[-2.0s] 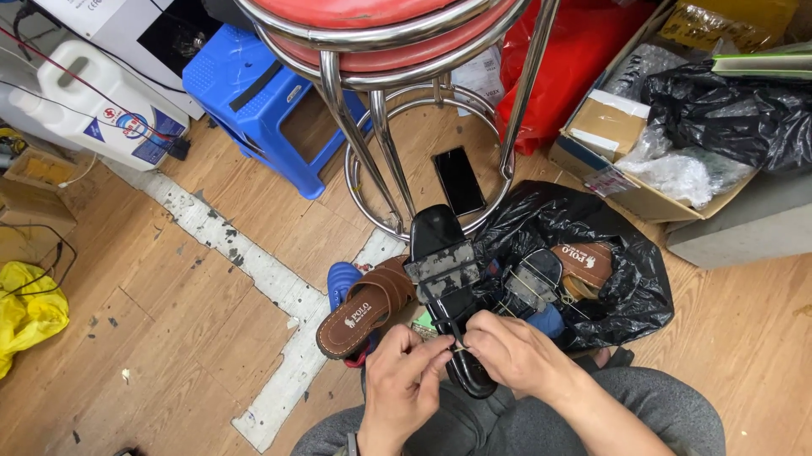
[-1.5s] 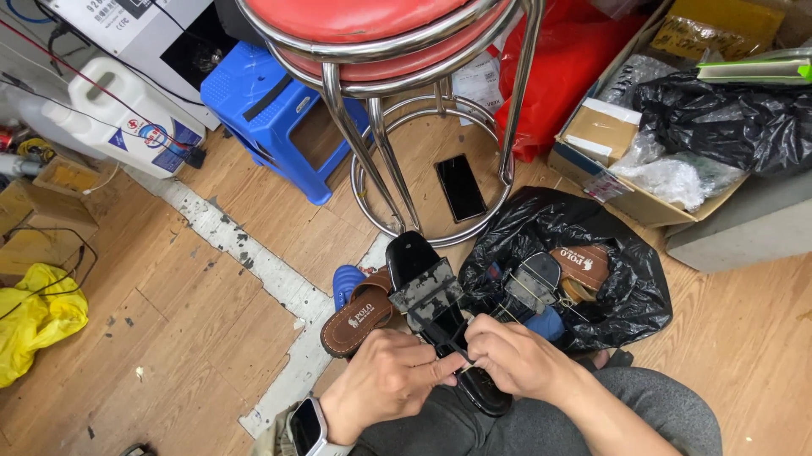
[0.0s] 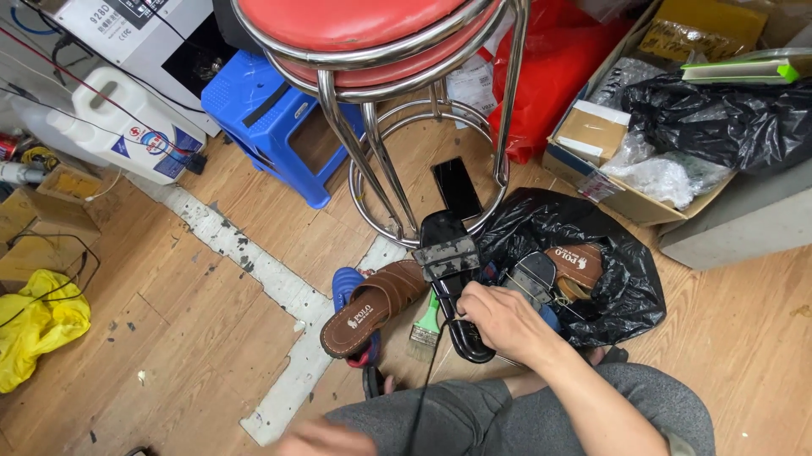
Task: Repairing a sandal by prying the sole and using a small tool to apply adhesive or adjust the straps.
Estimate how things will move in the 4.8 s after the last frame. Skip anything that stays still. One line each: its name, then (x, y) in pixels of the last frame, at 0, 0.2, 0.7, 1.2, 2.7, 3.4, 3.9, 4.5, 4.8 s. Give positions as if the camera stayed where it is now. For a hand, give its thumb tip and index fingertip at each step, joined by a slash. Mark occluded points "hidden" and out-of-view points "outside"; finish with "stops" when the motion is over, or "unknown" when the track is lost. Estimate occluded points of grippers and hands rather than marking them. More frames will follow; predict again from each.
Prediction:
black sandal with camouflage strap: (454, 281) (452, 270) (437, 284) (424, 286) (401, 281) (399, 281) (405, 281) (422, 283) (427, 284)
thin black strip: (428, 377) (444, 376) (439, 325) (441, 323) (440, 331) (439, 335) (438, 330) (431, 325) (427, 330)
left hand: (324, 418)/(310, 422) (380, 430)/(392, 455) (425, 311)/(453, 290) (432, 333)/(446, 307) (411, 316)/(425, 275) (401, 315)/(433, 292) (419, 321)/(420, 281) (437, 335)/(442, 300) (440, 342)/(437, 299)
right hand: (493, 306)/(470, 313) (480, 293)/(467, 303) (452, 327)/(459, 325) (457, 333)/(447, 328) (449, 335)/(454, 355) (449, 344)/(466, 360) (450, 341)/(463, 356) (451, 329)/(438, 316) (439, 331)/(434, 325)

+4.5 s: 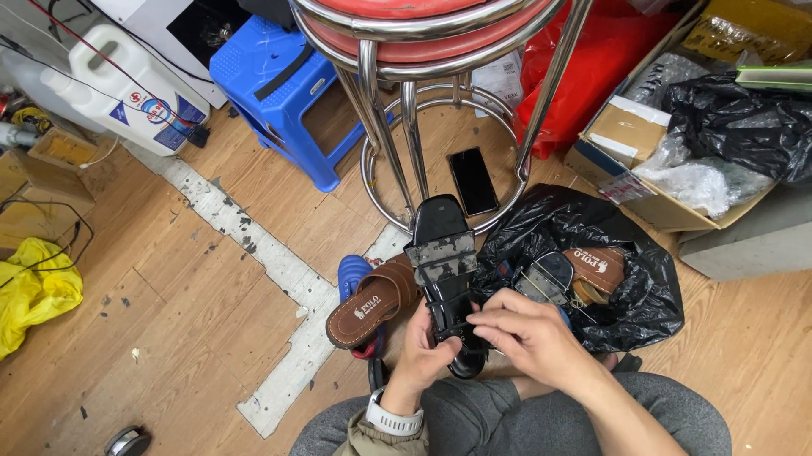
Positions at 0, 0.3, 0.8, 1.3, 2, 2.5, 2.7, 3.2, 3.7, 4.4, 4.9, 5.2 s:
black sandal with camouflage strap: (448, 281) (452, 282) (457, 283) (468, 273) (469, 266) (469, 270) (470, 272) (475, 271) (480, 272) (485, 276) (468, 274) (439, 268)
thin black strip: (457, 327) (452, 332) (454, 335) (456, 322) (458, 323) (462, 321) (467, 316) (470, 309) (467, 320) (466, 315) (516, 322) (562, 365)
left hand: (460, 337)/(467, 300) (461, 343)/(460, 297) (464, 336)/(464, 299) (464, 320)/(455, 290) (460, 326)/(444, 303) (465, 328)/(446, 300) (469, 329)/(450, 295) (469, 322)/(466, 313) (473, 326)/(455, 312) (486, 321)/(466, 296) (476, 313)/(460, 285) (456, 305)/(432, 282)
right hand: (478, 332)/(464, 317) (465, 334)/(460, 327) (465, 341)/(470, 340) (471, 331)/(475, 328) (464, 325)/(470, 325) (466, 319)/(479, 330) (466, 316)/(482, 330) (473, 311)/(482, 329) (474, 324)/(471, 319) (470, 319)/(472, 326) (552, 334)/(546, 347) outside

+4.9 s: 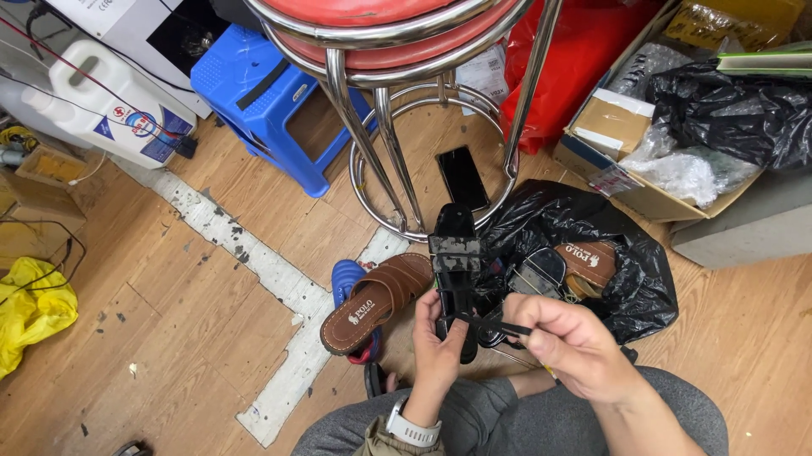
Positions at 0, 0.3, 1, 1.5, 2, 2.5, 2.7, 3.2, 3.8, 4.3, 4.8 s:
black sandal with camouflage strap: (455, 276) (427, 272) (420, 275) (414, 277) (423, 277) (428, 277) (434, 276) (441, 276) (450, 278) stops
thin black strip: (497, 327) (544, 369) (440, 333) (434, 342) (438, 333) (430, 332) (434, 336) (442, 341) (450, 338) (450, 334) (452, 330)
left hand: (465, 316)/(448, 288) (445, 308)/(420, 286) (442, 339)/(410, 309) (433, 351)/(402, 307) (434, 338)/(406, 303) (441, 339)/(415, 301) (443, 341)/(418, 301) (446, 345)/(424, 310) (453, 343)/(431, 317) (451, 346)/(431, 315) (455, 338)/(428, 308)
right hand: (533, 338)/(528, 351) outside (436, 350)/(446, 333) (440, 338)/(446, 353) (446, 344)/(471, 355) (446, 330)/(439, 322) (448, 332)/(449, 327) (458, 349)/(460, 346) (467, 333)/(458, 327) (451, 345)/(462, 344) (452, 335)/(466, 345)

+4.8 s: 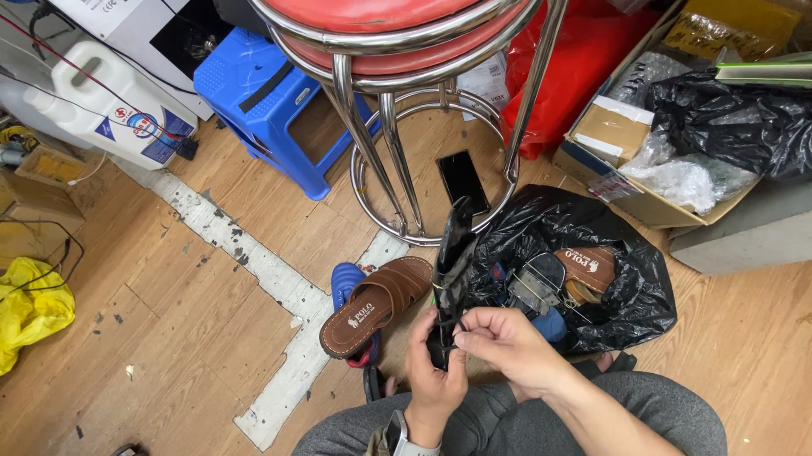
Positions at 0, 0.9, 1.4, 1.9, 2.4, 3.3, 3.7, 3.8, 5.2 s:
black sandal with camouflage strap: (452, 279) (453, 280) (448, 280) (453, 282) (422, 281) (420, 283) (414, 285) (418, 284) (441, 288)
thin black strip: (454, 334) (457, 321) (450, 337) (490, 314) (532, 389) (436, 336) (437, 341) (438, 344) (450, 350)
left hand: (458, 342)/(431, 312) (451, 342)/(451, 334) (452, 342)/(431, 333) (447, 334)/(434, 316) (422, 336)/(405, 317) (421, 348)/(409, 337) (416, 347)/(403, 335) (427, 341)/(411, 335) (445, 357)/(409, 367)
right hand: (454, 339)/(469, 350) (465, 338)/(462, 309) (455, 339)/(460, 336) (504, 331)/(503, 342) (639, 455)/outside (449, 334)/(472, 353) (461, 343)/(461, 356) (464, 347)/(466, 364) (458, 347)/(459, 359)

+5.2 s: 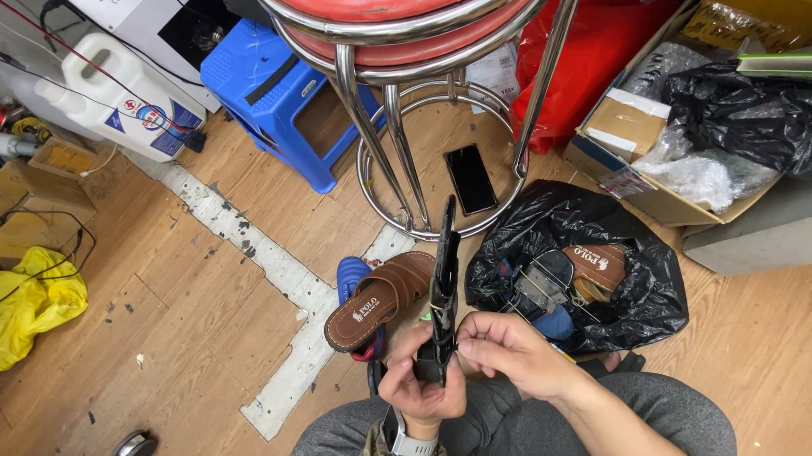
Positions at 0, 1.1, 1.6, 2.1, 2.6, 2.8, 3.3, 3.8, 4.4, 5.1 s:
black sandal with camouflage strap: (444, 285) (423, 290) (443, 282) (469, 281) (460, 277) (461, 279) (463, 279) (486, 286) (499, 284) (435, 268)
thin black strip: (453, 347) (469, 357) (460, 341) (465, 331) (454, 325) (454, 326) (453, 330) (463, 341) (475, 332) (484, 330)
left hand: (447, 355)/(410, 364) (442, 368)/(402, 364) (454, 345)/(430, 308) (458, 331)/(446, 313) (454, 328)/(440, 310) (457, 329)/(443, 310) (455, 327)/(440, 312) (466, 338)/(450, 321) (470, 343)/(461, 319) (436, 317)/(418, 298)
right hand: (461, 345)/(462, 357) (460, 358)/(469, 369) (458, 344)/(469, 352) (458, 335)/(481, 345) (464, 331)/(464, 323) (465, 327)/(468, 323) (461, 338)/(465, 332) (467, 351)/(458, 342) (486, 342)/(511, 341) (523, 350)/(563, 368)

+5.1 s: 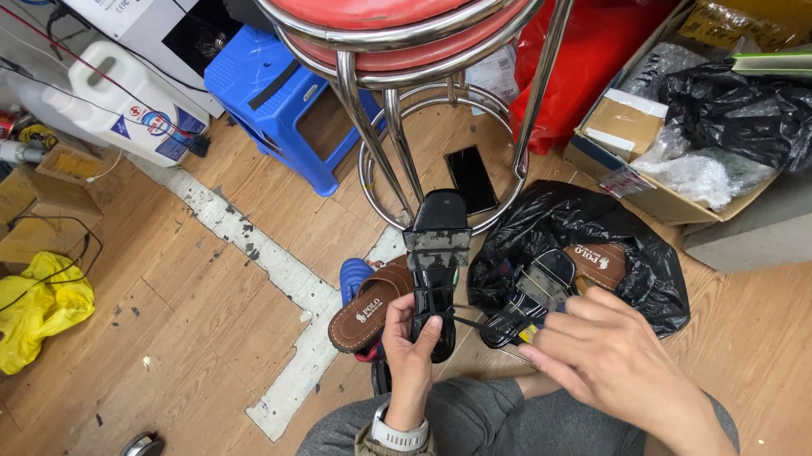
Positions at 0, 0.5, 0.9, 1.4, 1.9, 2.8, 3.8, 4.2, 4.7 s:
black sandal with camouflage strap: (436, 269) (398, 269) (406, 274) (400, 274) (430, 276) (452, 275) (485, 269) (516, 245) (496, 261)
thin black strip: (485, 329) (488, 362) (423, 332) (421, 334) (440, 333) (451, 340) (497, 331) (476, 355) (456, 404)
left hand: (438, 317)/(420, 299) (399, 337)/(388, 306) (411, 356)/(399, 326) (399, 343)/(391, 322) (442, 335)/(415, 319) (460, 344)/(442, 323) (460, 337)/(478, 312) (466, 368)/(464, 397) outside
right hand: (523, 348)/(563, 365) (542, 415)/(536, 355) (438, 329)/(435, 321) (436, 359)/(433, 340) (467, 317)/(457, 294) (461, 346)/(438, 304) (533, 280)/(456, 293) (564, 256)/(485, 264) (546, 265)/(475, 288)

